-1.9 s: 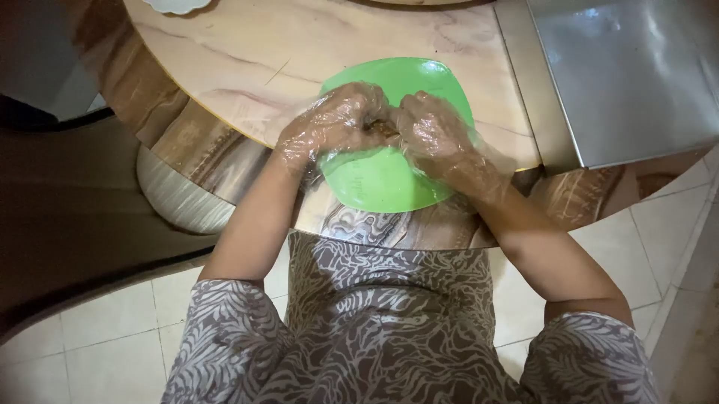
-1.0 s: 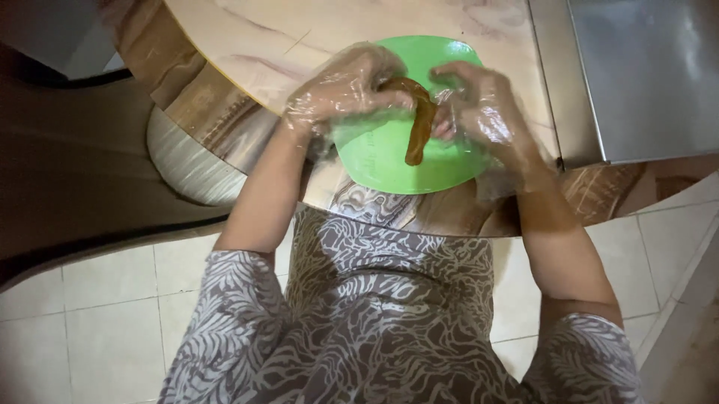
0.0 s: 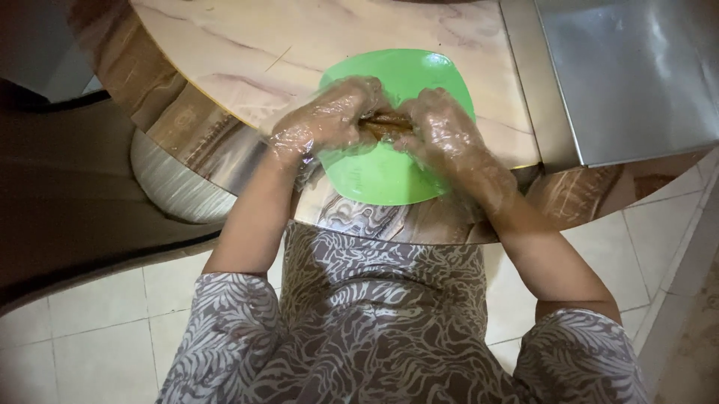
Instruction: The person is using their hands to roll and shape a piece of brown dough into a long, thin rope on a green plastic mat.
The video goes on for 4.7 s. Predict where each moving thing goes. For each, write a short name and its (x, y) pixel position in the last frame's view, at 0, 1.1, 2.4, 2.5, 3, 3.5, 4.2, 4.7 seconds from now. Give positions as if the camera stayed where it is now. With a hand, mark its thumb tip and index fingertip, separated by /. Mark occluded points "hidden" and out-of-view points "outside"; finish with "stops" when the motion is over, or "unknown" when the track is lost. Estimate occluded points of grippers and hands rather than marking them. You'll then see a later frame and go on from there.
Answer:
piece of brown dough: (386, 125) (385, 123) (384, 124) (387, 126) (386, 131) (405, 136) (375, 124) (376, 126)
left hand: (372, 131)/(384, 126) (380, 140)/(384, 112) (360, 126)/(383, 109) (361, 129)/(388, 113) (361, 138)/(381, 118) (391, 137)/(398, 119) (381, 128)/(379, 117) (361, 139)/(379, 117)
right hand: (394, 141)/(398, 119) (385, 142)/(386, 120) (412, 138)/(404, 117) (418, 143)/(404, 115) (413, 147)/(404, 123) (403, 125)/(404, 116) (393, 139)/(396, 124) (395, 134)/(401, 128)

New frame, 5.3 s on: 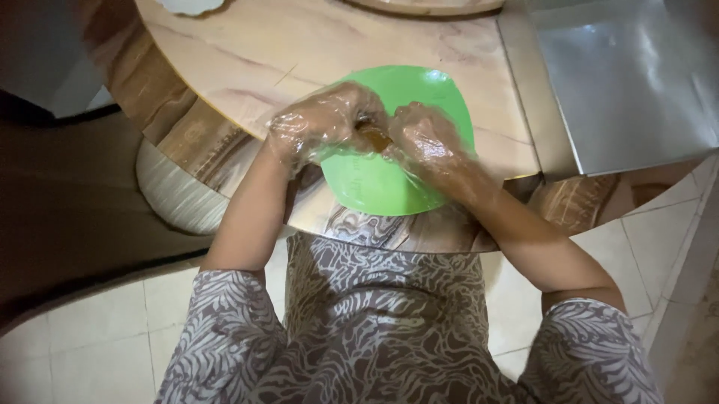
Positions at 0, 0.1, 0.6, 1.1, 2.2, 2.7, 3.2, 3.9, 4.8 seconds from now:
piece of brown dough: (374, 136) (378, 136) (392, 144) (392, 123) (386, 138) (388, 137) (393, 148) (373, 135) (390, 144)
left hand: (374, 152)/(391, 126) (367, 148)/(385, 124) (364, 145)/(384, 125) (369, 126)/(374, 119) (379, 155)/(384, 121) (387, 153)/(393, 124) (389, 140)/(386, 136) (366, 152)/(384, 129) (359, 152)/(370, 129)
right hand: (384, 152)/(396, 145) (379, 164)/(396, 140) (419, 161)/(404, 136) (407, 146)/(412, 122) (389, 151)/(392, 140) (387, 145)/(387, 138) (397, 141)/(392, 134) (385, 140)/(391, 136) (425, 162)/(419, 143)

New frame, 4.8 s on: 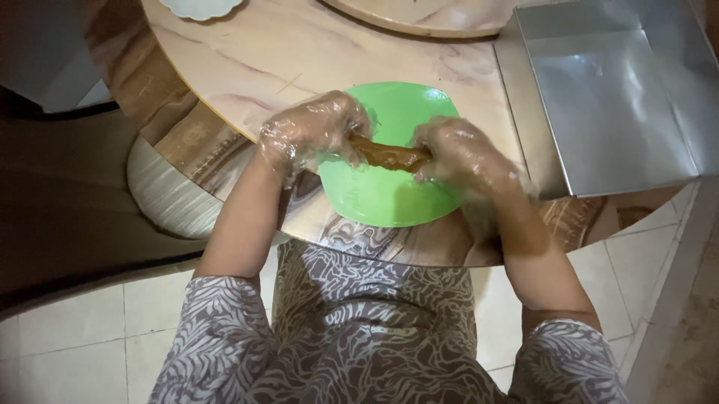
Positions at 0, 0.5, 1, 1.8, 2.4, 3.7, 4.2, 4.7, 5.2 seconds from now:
piece of brown dough: (389, 156) (396, 155) (386, 147) (391, 158) (396, 141) (400, 155) (412, 127) stops
left hand: (358, 162)/(370, 140) (370, 162)/(379, 130) (382, 164)/(391, 138) (364, 169)/(381, 148) (371, 149)/(385, 124) (361, 172)/(377, 141) (417, 99)/(437, 87) (442, 163)/(458, 157) (451, 190)/(461, 198)
right hand: (422, 175)/(416, 156) (418, 172)/(417, 151) (388, 163)/(393, 161) (407, 173)/(406, 156) (398, 162)/(396, 136) (421, 178)/(409, 145) (439, 75)/(442, 57) (442, 61)/(451, 40) (396, 115)/(410, 65)

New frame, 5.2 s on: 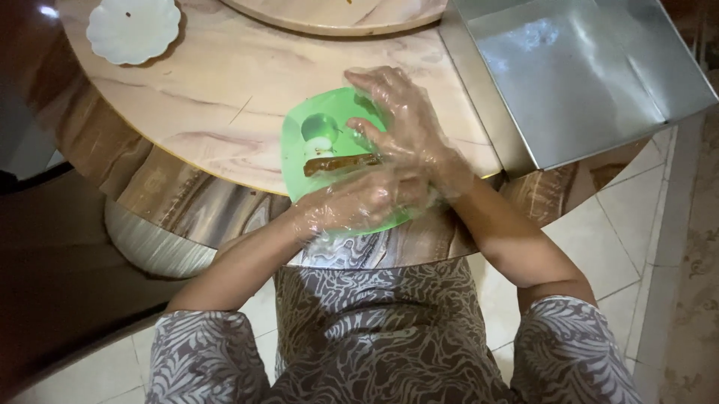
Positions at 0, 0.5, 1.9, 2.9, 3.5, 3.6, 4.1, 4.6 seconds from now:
piece of brown dough: (342, 163) (358, 162) (336, 164) (329, 168) (329, 163) (331, 161) (330, 156) (350, 153)
left hand: (414, 194)/(425, 199) (355, 181)/(355, 151) (352, 162)/(348, 154) (342, 167)/(336, 156) (351, 166)/(342, 152) (350, 161)/(345, 150) (355, 165)/(351, 152) (362, 154)/(353, 149)
right hand: (349, 127)/(351, 76) (369, 185)/(366, 152) (373, 162)/(365, 158) (371, 160)/(366, 154) (360, 163)/(360, 154) (359, 162)/(364, 158) (366, 148)/(356, 139) (376, 157)/(380, 145)

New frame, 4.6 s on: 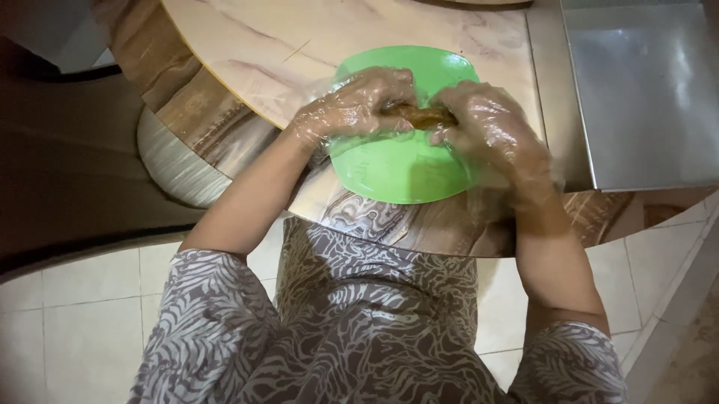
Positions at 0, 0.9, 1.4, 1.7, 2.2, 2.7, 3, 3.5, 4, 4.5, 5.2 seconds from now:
piece of brown dough: (420, 117) (403, 117) (403, 117) (405, 117) (404, 121) (406, 122) (405, 112) (409, 123) (408, 124) (394, 126) (399, 125)
left hand: (416, 126)/(407, 118) (385, 134)/(392, 116) (386, 113)/(394, 108) (385, 114)/(384, 110) (377, 126)/(379, 114) (371, 116)/(365, 109) (376, 112)/(372, 102) (387, 138)/(384, 124) (392, 133)/(386, 133) (372, 138)/(379, 120) (367, 139)/(373, 118)
right hand: (430, 132)/(437, 120) (422, 124)/(420, 116) (413, 126)/(411, 116) (412, 132)/(412, 116) (435, 131)/(430, 117) (429, 128)/(421, 118) (431, 124)/(423, 105) (414, 138)/(411, 115) (415, 134)/(411, 122) (395, 142)/(398, 116) (406, 144)/(399, 108)

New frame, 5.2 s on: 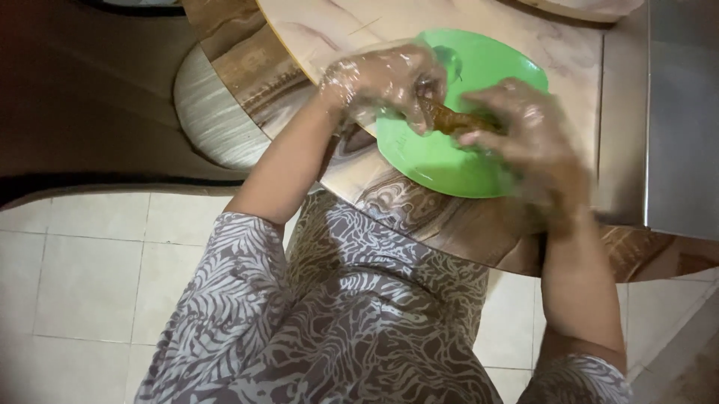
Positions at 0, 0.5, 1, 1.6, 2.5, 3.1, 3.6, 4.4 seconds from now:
piece of brown dough: (456, 121) (463, 128) (458, 119) (464, 117) (458, 119) (447, 115) (442, 112) (437, 109)
left hand: (418, 129)/(429, 110) (409, 123)/(419, 113) (444, 138)/(445, 109) (465, 125)/(440, 118) (464, 141)/(449, 116) (415, 118)/(431, 88) (418, 110)/(420, 86) (399, 100)/(405, 90)
right hand: (462, 141)/(459, 104) (492, 151)/(494, 135) (455, 144)/(454, 106) (466, 133)/(457, 116) (454, 136)/(461, 107) (442, 142)/(454, 94) (437, 124)/(454, 97) (444, 126)/(450, 85)

